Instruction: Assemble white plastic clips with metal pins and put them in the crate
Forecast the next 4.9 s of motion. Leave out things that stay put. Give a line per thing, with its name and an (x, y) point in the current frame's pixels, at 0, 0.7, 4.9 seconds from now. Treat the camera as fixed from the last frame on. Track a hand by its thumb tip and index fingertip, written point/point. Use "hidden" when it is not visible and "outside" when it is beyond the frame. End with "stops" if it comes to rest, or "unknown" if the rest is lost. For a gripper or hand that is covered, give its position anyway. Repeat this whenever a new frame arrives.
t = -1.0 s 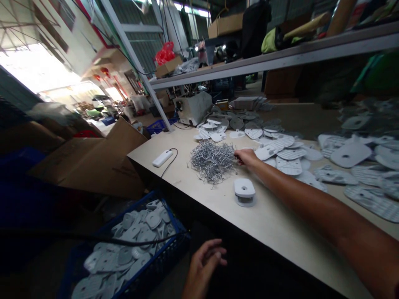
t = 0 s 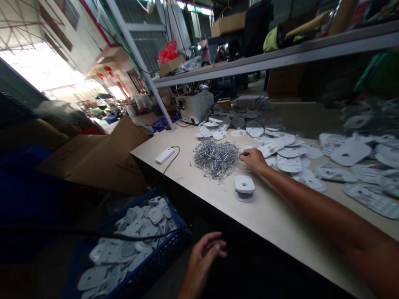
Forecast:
left hand: (220, 242)/(221, 234) (218, 245)/(220, 236) (213, 223)/(219, 217)
right hand: (241, 159)/(239, 161) (236, 156)/(238, 157) (220, 175)/(222, 174)

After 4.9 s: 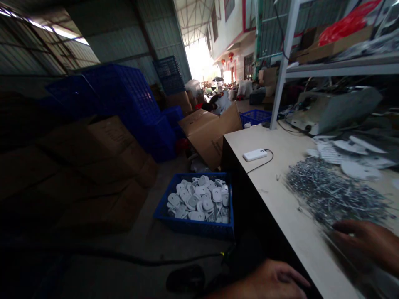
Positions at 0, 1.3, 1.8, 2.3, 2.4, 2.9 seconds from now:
right hand: (335, 232)/(335, 231) (349, 201)/(346, 203) (352, 211)/(350, 206) outside outside outside

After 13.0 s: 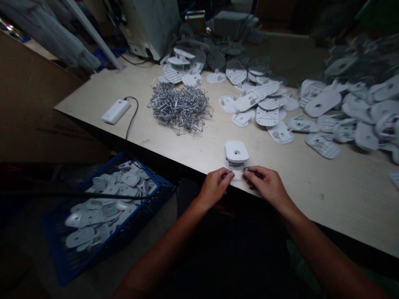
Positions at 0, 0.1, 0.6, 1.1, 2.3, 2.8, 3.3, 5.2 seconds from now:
white plastic clip: (236, 153) (236, 153) (236, 153) (238, 151) (246, 160) (245, 161) (244, 160) (107, 176)
left hand: (234, 174)/(233, 180) (235, 174)/(233, 180) (234, 172)/(232, 179) (231, 166)/(232, 148) (233, 168)/(240, 160) (234, 168)/(240, 160) (236, 166)/(240, 161) (94, 193)/(115, 175)
right hand: (244, 172)/(242, 172) (243, 172)/(242, 172) (242, 171)/(243, 172) (242, 165)/(249, 163) (252, 174)/(256, 157) (252, 170)/(251, 159) (251, 169)/(250, 159) unknown

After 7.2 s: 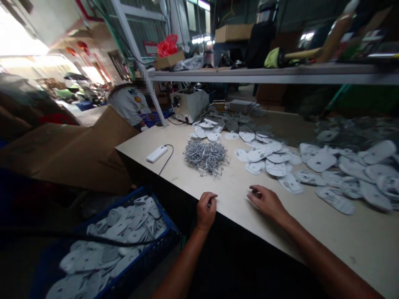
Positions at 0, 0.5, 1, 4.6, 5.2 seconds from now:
white ribbed plastic clip half: (291, 184) (291, 184) hidden (307, 257) (270, 253)
left hand: (215, 199)/(219, 198) (215, 198)/(219, 199) (222, 200)/(223, 198) (281, 230)/(289, 237) (253, 219)/(265, 227)
right hand: (251, 194)/(250, 189) (276, 178)/(274, 168) unknown

